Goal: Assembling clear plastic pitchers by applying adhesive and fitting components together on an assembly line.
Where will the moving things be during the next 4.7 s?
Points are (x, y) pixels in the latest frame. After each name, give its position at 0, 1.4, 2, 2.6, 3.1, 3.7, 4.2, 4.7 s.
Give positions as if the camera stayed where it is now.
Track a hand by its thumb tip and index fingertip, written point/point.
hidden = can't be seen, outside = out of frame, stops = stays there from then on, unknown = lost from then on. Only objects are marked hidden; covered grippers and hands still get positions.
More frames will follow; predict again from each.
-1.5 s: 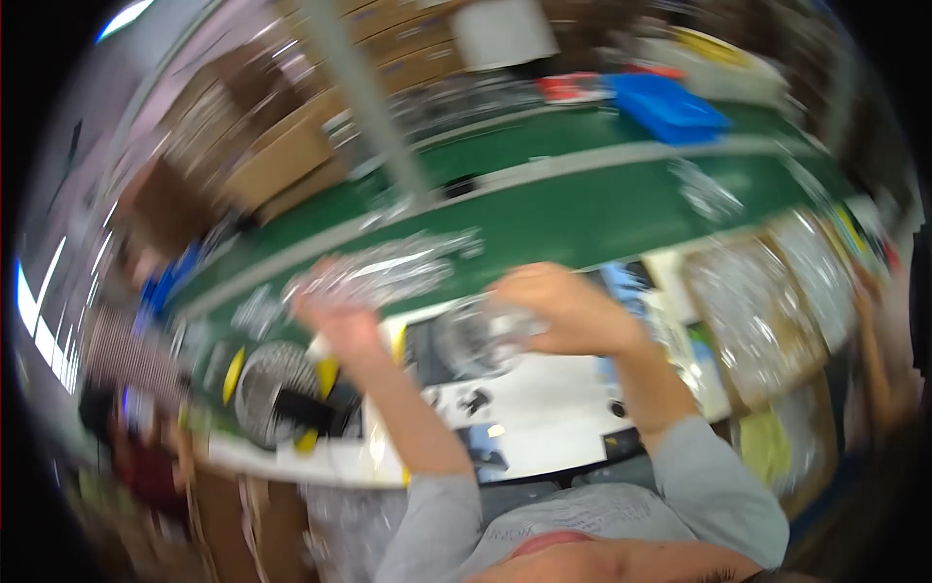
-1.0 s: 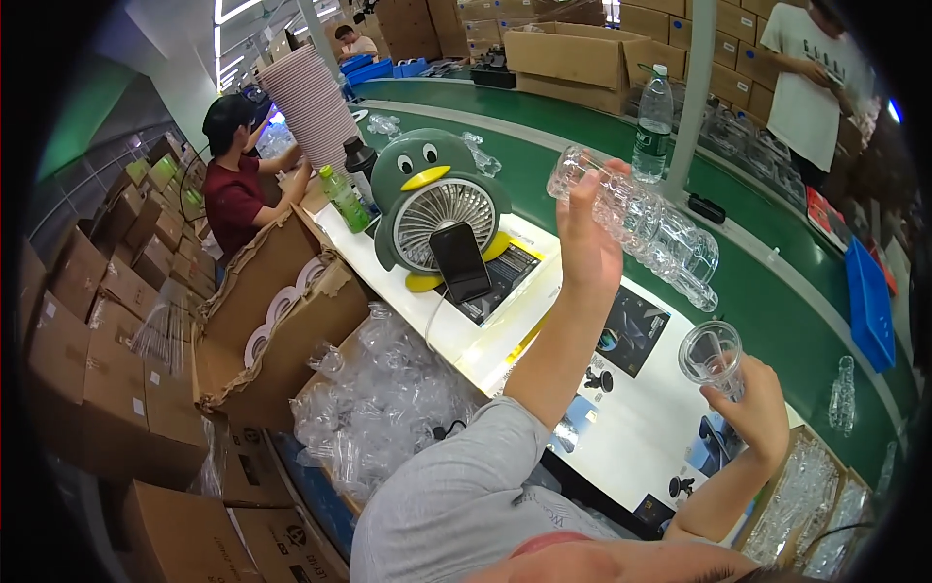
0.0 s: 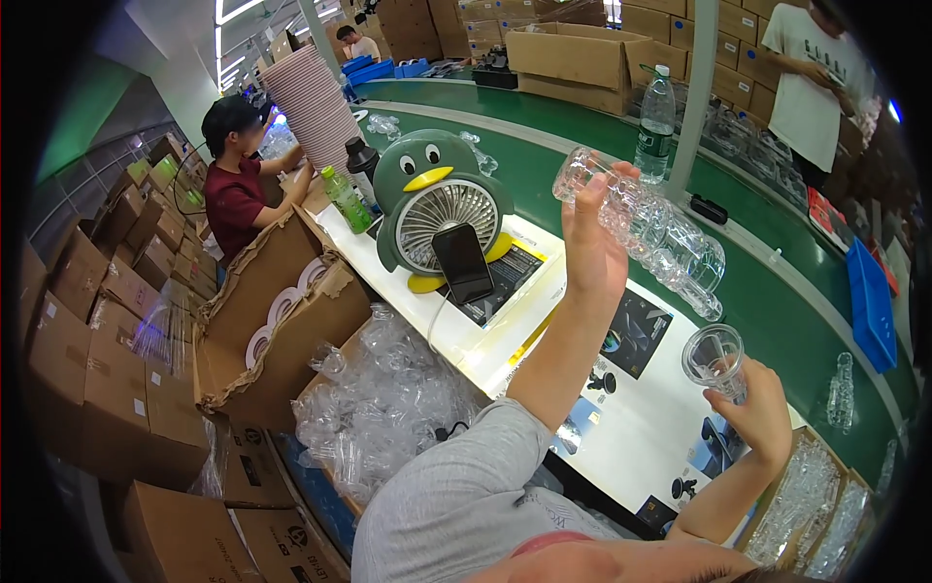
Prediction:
clear plastic body with two side arms: (645, 230) (646, 240) (647, 244) (644, 247) (635, 255) (637, 247) stops
clear plastic twin-tube piece with round rim: (718, 364) (748, 339) (760, 341) (777, 338) (781, 350) (730, 368) stops
left hand: (592, 179)/(595, 155) (605, 185)/(600, 164) (614, 182)/(613, 160) (594, 192)/(591, 155) (571, 204)/(571, 156) (593, 203)/(589, 156) unknown
right hand: (714, 398)/(726, 372) (738, 382)/(759, 341) (746, 380)/(773, 322) (748, 374)/(783, 318) (752, 369)/(788, 320) (720, 405)/(739, 354) stops

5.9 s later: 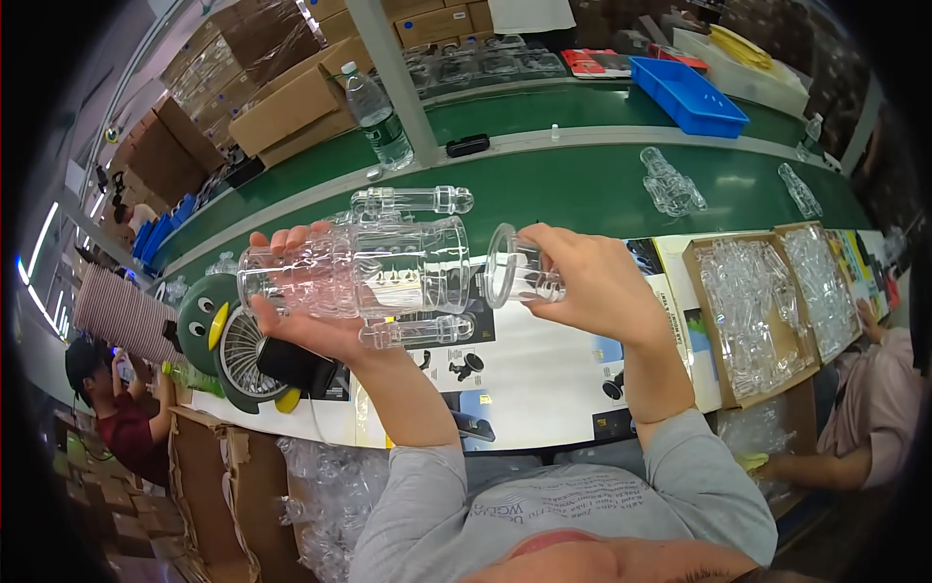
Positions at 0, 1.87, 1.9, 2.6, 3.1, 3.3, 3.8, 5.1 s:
clear plastic body with two side arms: (364, 270) (444, 295) (423, 317) (444, 336) (456, 347) (378, 301) (396, 216) (474, 396)
clear plastic twin-tube piece with round rim: (524, 268) (499, 296) (486, 303) (479, 311) (473, 316) (471, 318) (518, 340) hidden
left hand: (255, 301)/(257, 239) (239, 355)/(244, 248) (248, 356)/(246, 254) (430, 227)/(470, 157) (410, 224)/(467, 162) (291, 269)/(318, 198) (309, 246)/(289, 185) (374, 237)/(410, 139)
right hand: (536, 297)/(531, 241) (508, 305)/(491, 261) (506, 314)/(487, 269) (444, 408)/(446, 373) (475, 370)/(451, 325) (479, 352)/(456, 288) (498, 289)/(431, 318) (457, 383)/(443, 354)

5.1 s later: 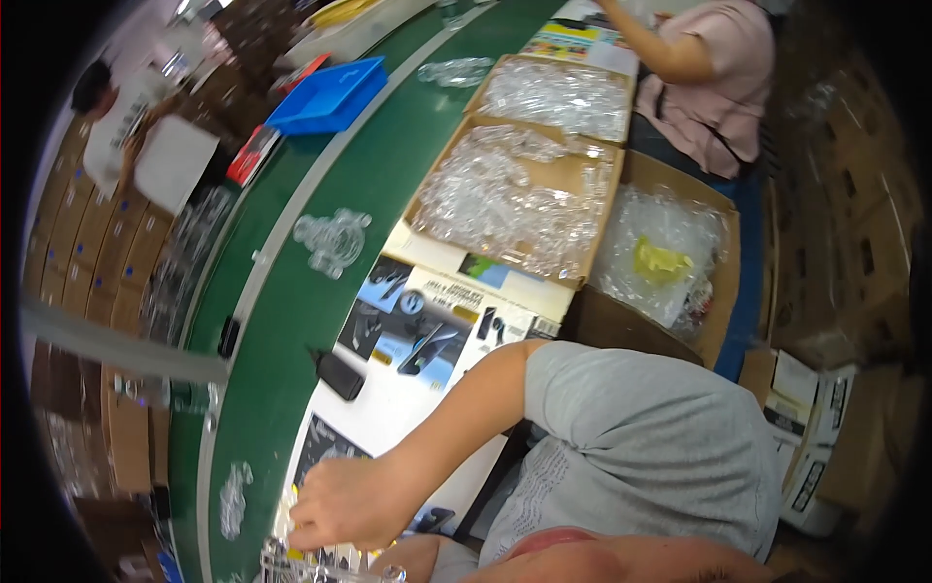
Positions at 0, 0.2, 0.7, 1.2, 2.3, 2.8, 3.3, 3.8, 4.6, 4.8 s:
clear plastic body with two side arms: (328, 571) outside (243, 488) (245, 380) (268, 354) (286, 319) (280, 327) (264, 364) stops
clear plastic twin-tube piece with round rim: hidden hidden (276, 407) (261, 317) (293, 296) (314, 265) (307, 272) (288, 307) stops
clear plastic body with two side arms: (332, 239) (332, 239) (332, 239) (332, 239) (323, 215) (368, 246) (363, 256) (343, 336) (411, 289) (414, 283)
left hand: (215, 522)/(168, 438) outside/(185, 554) (233, 561)/(204, 540) (234, 421)/(229, 428) (248, 383)/(249, 383) (260, 351)/(265, 350) (258, 358)/(259, 371) (269, 442)/(260, 434) outside outside
right hand: (356, 536)/(324, 534) (366, 532)/(337, 532) (288, 415)/(252, 400) (290, 247)/(280, 182) (326, 220)/(322, 209) (375, 249)/(376, 241) (372, 251)/(371, 245) (355, 298)/(347, 293) (427, 269)/(416, 250) (438, 266)/(427, 249)

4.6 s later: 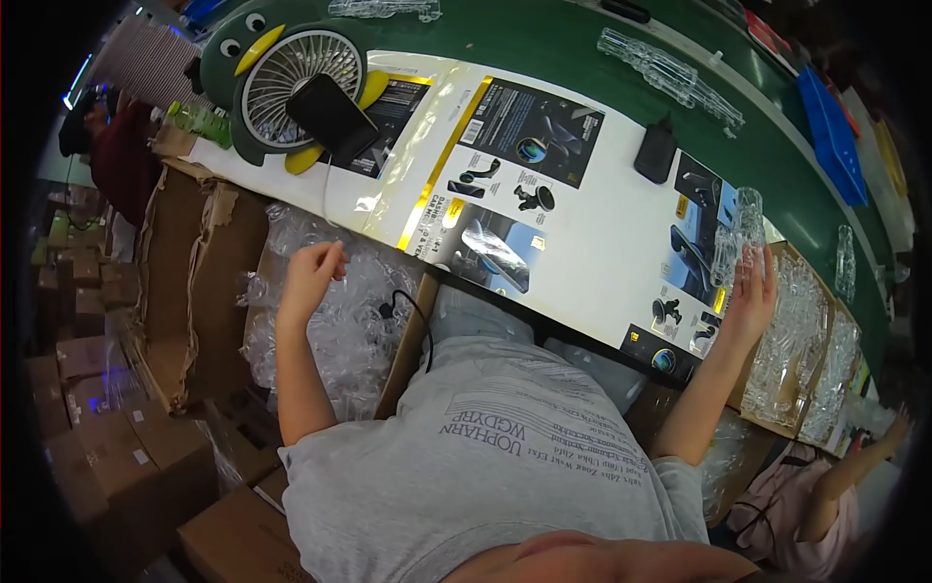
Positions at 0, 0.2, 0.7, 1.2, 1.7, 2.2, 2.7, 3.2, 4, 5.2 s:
clear plastic twin-tube piece with round rim: hidden hidden hidden (406, 251) (535, 251) (543, 255) (673, 331) (628, 352) (633, 284) (589, 187)
clear plastic bag: hidden hidden hidden (433, 256) (569, 261) (555, 255) (419, 106) (718, 281) (740, 469) hidden
left hand: (335, 242)/(340, 257) (343, 262)/(340, 258) (363, 272)/(355, 258) (340, 238)/(335, 232) (458, 202)/(456, 202) (472, 257)/(469, 239) (354, 175)/(345, 176) (599, 314)/(620, 292) (650, 298)/(657, 249) (611, 215)/(625, 170)
right hand: (759, 266)/(765, 251) (757, 274)/(763, 260) (745, 330)/(750, 319) (593, 299)/(585, 285) (674, 279)/(673, 274) (593, 295)/(595, 267) (708, 295)/(698, 280) (694, 341)/(673, 322) (735, 471)/(744, 482) (695, 432)/(705, 425)

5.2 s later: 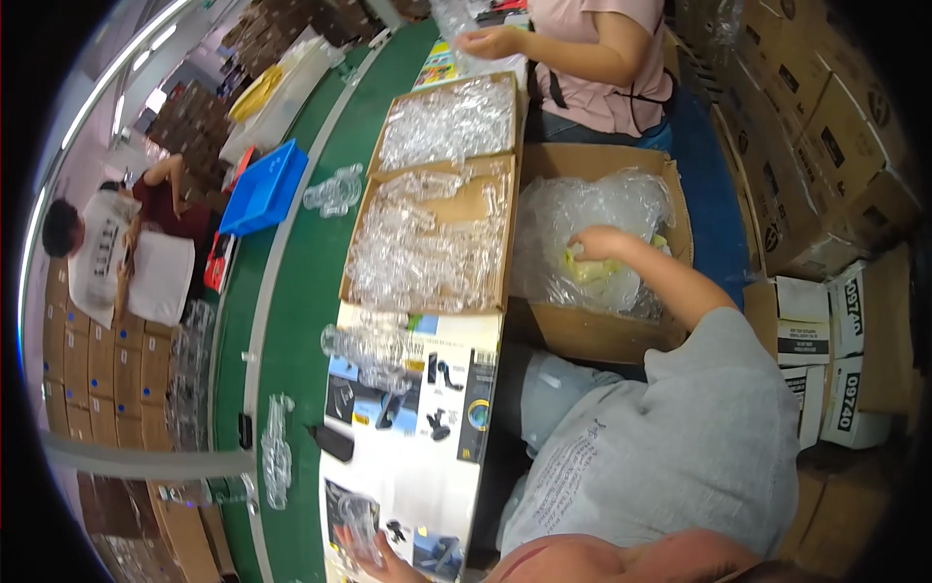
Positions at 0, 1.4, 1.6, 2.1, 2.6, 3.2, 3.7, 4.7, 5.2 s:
clear plastic twin-tube piece with round rim: (360, 532) (384, 549) (383, 526) (368, 519) (356, 504) (353, 487) (365, 491) (356, 506) (357, 508)
black glue squeeze bottle: (333, 442) (301, 443) (251, 434) (251, 426) (250, 398) (258, 435) (262, 434) (274, 481) (274, 487)
left hand: (374, 510)/(342, 506) (394, 550)/(375, 544) (393, 524)/(370, 510) (373, 519)/(346, 518) (361, 505)/(322, 512) (352, 485)/(334, 470) (350, 490)/(335, 476) (368, 485)/(333, 492) (371, 487)/(334, 493)
right hand: (579, 260)/(570, 245) (315, 436)/(292, 445) (264, 449)/(243, 420) (242, 431)/(234, 406) (227, 384)/(224, 364) (217, 377)/(225, 405) (220, 390)/(230, 405) (233, 429)/(245, 465) (228, 438)/(246, 470)

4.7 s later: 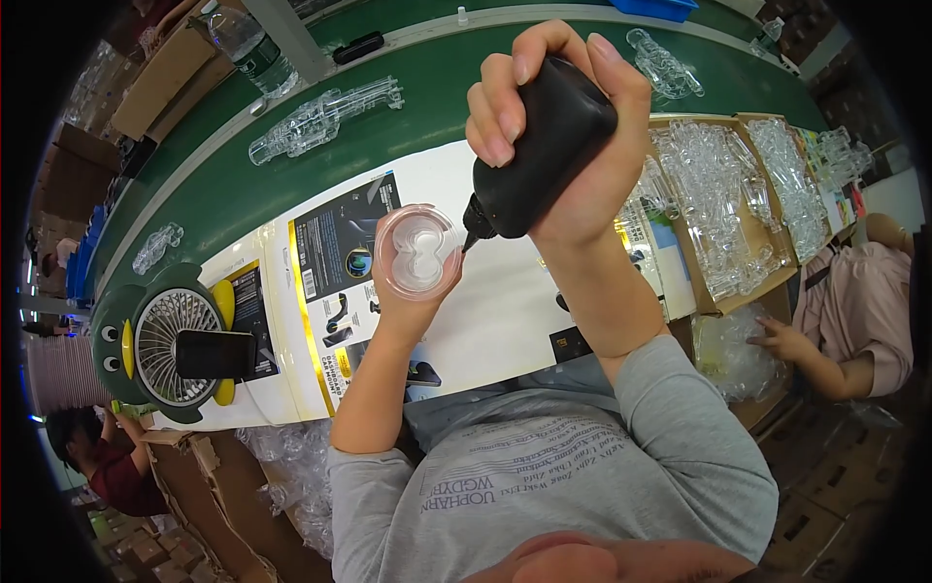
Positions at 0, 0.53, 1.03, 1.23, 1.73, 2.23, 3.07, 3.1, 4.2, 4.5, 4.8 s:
clear plastic twin-tube piece with round rim: (418, 254) (418, 257) (422, 258) (422, 259) (427, 250) (430, 241) (427, 232) (427, 230) (436, 262) (443, 272) (450, 290)
black glue squeeze bottle: (540, 149) (535, 153) (538, 148) (539, 145) (565, 132) (571, 126) hidden hidden (566, 128) (567, 130) (564, 138)
left hand: (460, 253)/(421, 212) (461, 258)/(425, 216) (465, 259)/(429, 216) (462, 260)/(427, 216) (464, 256)/(427, 210) (461, 263)/(406, 215) (421, 248)/(400, 200) (421, 247)/(401, 200) (416, 252)/(418, 221) (422, 265)/(432, 232) (433, 278)/(450, 250)

